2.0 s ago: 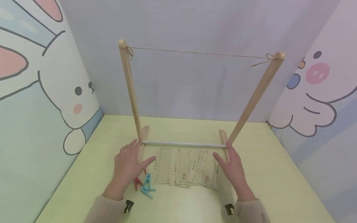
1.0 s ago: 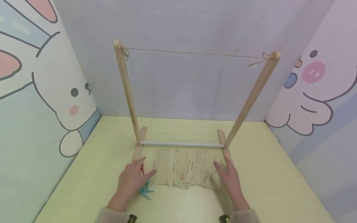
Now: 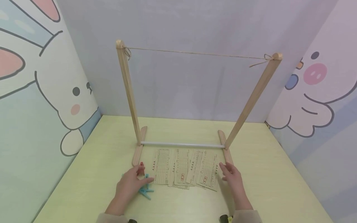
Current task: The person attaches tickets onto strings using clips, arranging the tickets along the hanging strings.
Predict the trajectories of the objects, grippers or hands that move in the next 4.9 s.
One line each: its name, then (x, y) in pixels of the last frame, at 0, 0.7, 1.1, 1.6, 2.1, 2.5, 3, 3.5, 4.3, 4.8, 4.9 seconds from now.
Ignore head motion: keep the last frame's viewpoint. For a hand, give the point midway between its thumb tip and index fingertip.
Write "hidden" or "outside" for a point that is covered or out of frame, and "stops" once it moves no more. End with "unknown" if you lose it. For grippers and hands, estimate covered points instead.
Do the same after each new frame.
blue plastic clip: (147, 178) (147, 178) (147, 178) (147, 177) (148, 175) (148, 173) (149, 170) (150, 168) (151, 159) (155, 154) (157, 152)
yellow paper ticket: (209, 172) (209, 172) (209, 172) (209, 172) (209, 170) (211, 170) (211, 171) (212, 172) (213, 170) (216, 161) (217, 159)
left hand: (148, 176) (147, 182) (147, 184) (146, 182) (147, 179) (147, 176) (147, 172) (148, 171) (148, 162) (152, 156) (153, 154)
right hand: (226, 165) (224, 166) (219, 168) (218, 168) (218, 169) (220, 170) (220, 170) (221, 170) (222, 169) (225, 159) (227, 157)

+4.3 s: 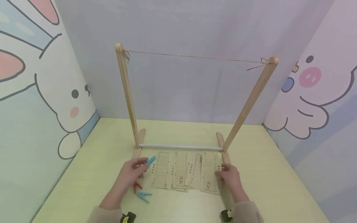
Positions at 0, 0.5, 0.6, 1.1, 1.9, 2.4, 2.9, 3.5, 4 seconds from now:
blue plastic clip: (150, 162) (154, 156) (156, 154) (161, 143) (174, 127) (184, 115) (193, 103) (204, 87) (216, 72)
yellow paper ticket: (212, 172) (215, 163) (216, 161) (221, 150) (227, 137) (231, 129) (234, 121) (239, 110) (243, 101)
left hand: (147, 164) (150, 158) (151, 156) (157, 144) (170, 128) (181, 115) (190, 101) (202, 83) (213, 68)
right hand: (220, 171) (224, 161) (225, 159) (231, 149) (236, 135) (240, 127) (244, 119) (250, 107) (254, 97)

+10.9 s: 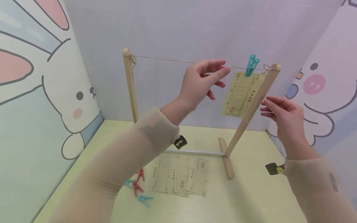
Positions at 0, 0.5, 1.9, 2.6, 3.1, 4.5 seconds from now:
left hand: (230, 65) (217, 80) (167, 119) (154, 132) (148, 142) (139, 163)
right hand: (268, 97) (264, 111) (244, 152) (234, 159) (226, 165) (214, 173)

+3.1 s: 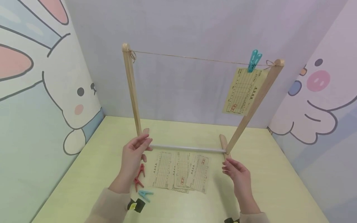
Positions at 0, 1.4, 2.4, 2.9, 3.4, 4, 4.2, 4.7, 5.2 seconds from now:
red plastic clip: (142, 170) (142, 170) (142, 170) (141, 169) (142, 168) (141, 166) (141, 162) (144, 156) (147, 154)
left hand: (148, 139) (139, 160) (140, 169) (140, 171) (142, 173) (138, 170) (137, 167) (139, 160) (142, 157)
right hand: (227, 163) (215, 170) (211, 170) (208, 171) stops

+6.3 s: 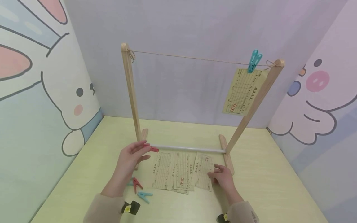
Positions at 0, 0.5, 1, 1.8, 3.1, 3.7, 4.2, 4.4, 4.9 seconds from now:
red plastic clip: (152, 149) (157, 140) (162, 132) (171, 117) (188, 90) (195, 78) (199, 68) (203, 62) (210, 52)
yellow paper ticket: (204, 172) (205, 170) (206, 161) (208, 149) (210, 125) (216, 110) (218, 100) (219, 96) (221, 91)
left hand: (147, 145) (152, 138) (158, 129) (167, 113) (184, 83) (191, 69) (195, 58) (200, 51) (208, 40)
right hand: (213, 172) (214, 169) (214, 164) (216, 154) (220, 129) (225, 115) (228, 104) (229, 100) (230, 95)

